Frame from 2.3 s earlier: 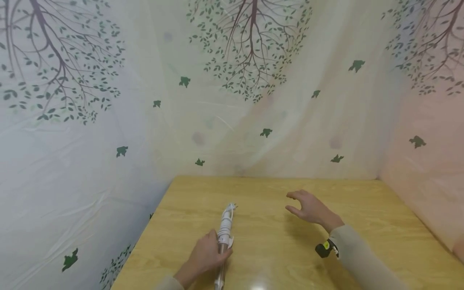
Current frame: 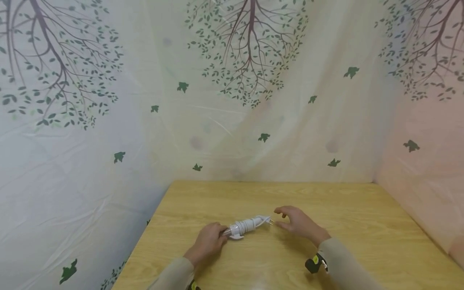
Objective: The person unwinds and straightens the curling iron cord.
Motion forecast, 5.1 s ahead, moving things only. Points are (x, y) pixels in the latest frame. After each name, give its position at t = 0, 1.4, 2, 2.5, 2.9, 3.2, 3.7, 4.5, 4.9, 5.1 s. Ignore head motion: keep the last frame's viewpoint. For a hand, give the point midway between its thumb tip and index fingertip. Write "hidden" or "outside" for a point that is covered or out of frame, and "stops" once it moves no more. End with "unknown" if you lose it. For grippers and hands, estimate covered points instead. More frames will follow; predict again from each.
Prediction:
white curling iron with cord: (236, 230) (244, 225) (244, 219) (247, 209) (248, 201) (248, 198) (249, 193) (251, 194) stops
left hand: (228, 234) (236, 228) (236, 221) (239, 212) (239, 205) (240, 200) (240, 195) (243, 197) (246, 199) (247, 200)
right hand: (276, 218) (276, 222) (278, 216) (282, 207) (284, 200) (285, 198) (288, 195) (290, 195) (292, 192) (293, 190)

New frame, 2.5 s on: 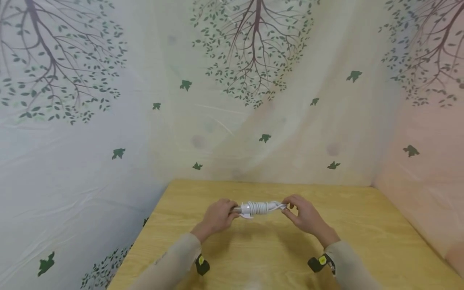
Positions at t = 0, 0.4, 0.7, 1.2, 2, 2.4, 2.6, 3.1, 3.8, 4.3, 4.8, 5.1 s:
white curling iron with cord: (248, 209) (249, 201) (249, 198) (250, 194) (253, 194) (255, 196) (256, 196) (253, 196) (254, 199) stops
left hand: (239, 211) (240, 204) (240, 200) (241, 195) (244, 197) (247, 199) (248, 200) (245, 200) (245, 202) stops
right hand: (283, 208) (285, 201) (286, 199) (289, 196) (291, 196) (294, 193) (294, 192) (292, 193) (295, 195) stops

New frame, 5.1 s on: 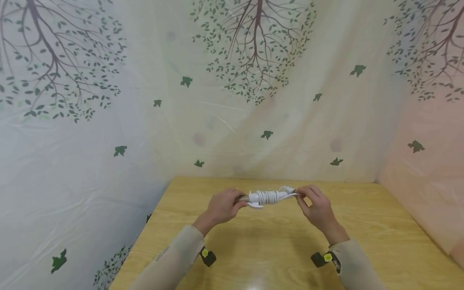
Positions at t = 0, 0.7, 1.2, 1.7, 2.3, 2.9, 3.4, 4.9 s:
right hand: (296, 194) (298, 197) (296, 198) (298, 200) (297, 199) (283, 212) (273, 216) (271, 217)

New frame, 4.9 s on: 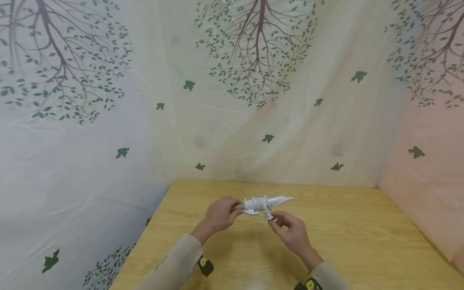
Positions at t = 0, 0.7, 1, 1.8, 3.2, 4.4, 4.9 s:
white curling iron with cord: (251, 205) (250, 207) (249, 208) (246, 210) (244, 213) (239, 205) (239, 203)
left hand: (243, 208) (242, 211) (241, 211) (238, 213) (236, 216) (231, 208) (232, 207)
right hand: (271, 219) (280, 212) (283, 209) (290, 199) (293, 216) (294, 218) (298, 213)

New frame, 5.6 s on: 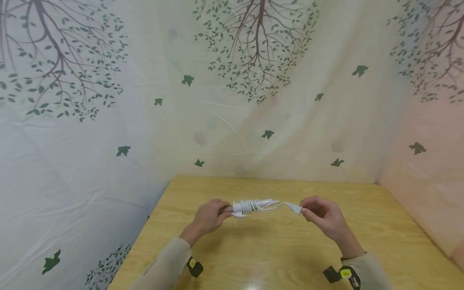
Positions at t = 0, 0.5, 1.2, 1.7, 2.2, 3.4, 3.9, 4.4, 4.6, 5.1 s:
white curling iron with cord: (241, 208) (239, 208) (244, 213) (245, 216) (244, 216) (241, 204) (237, 195) stops
left hand: (233, 211) (232, 211) (236, 216) (237, 218) (236, 218) (234, 207) (231, 200) stops
right hand: (303, 209) (305, 198) (311, 184) (313, 183) (314, 188) (311, 203) (306, 215) (308, 219) (308, 216) (293, 207)

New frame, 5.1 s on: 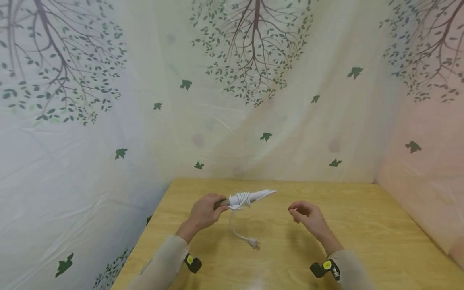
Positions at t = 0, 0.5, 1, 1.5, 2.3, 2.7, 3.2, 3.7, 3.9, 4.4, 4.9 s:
white curling iron with cord: (236, 200) (241, 197) (243, 196) (244, 198) (244, 200) (246, 202) (243, 203) (242, 205) (241, 206) (242, 208) (243, 210)
left hand: (229, 204) (234, 201) (236, 199) (237, 201) (237, 202) (239, 204) (236, 206) (234, 209) stops
right hand: (291, 210) (273, 212) (256, 218) (250, 220) (241, 224) (242, 224) (251, 226) (265, 220) (271, 213) (286, 199) (297, 191)

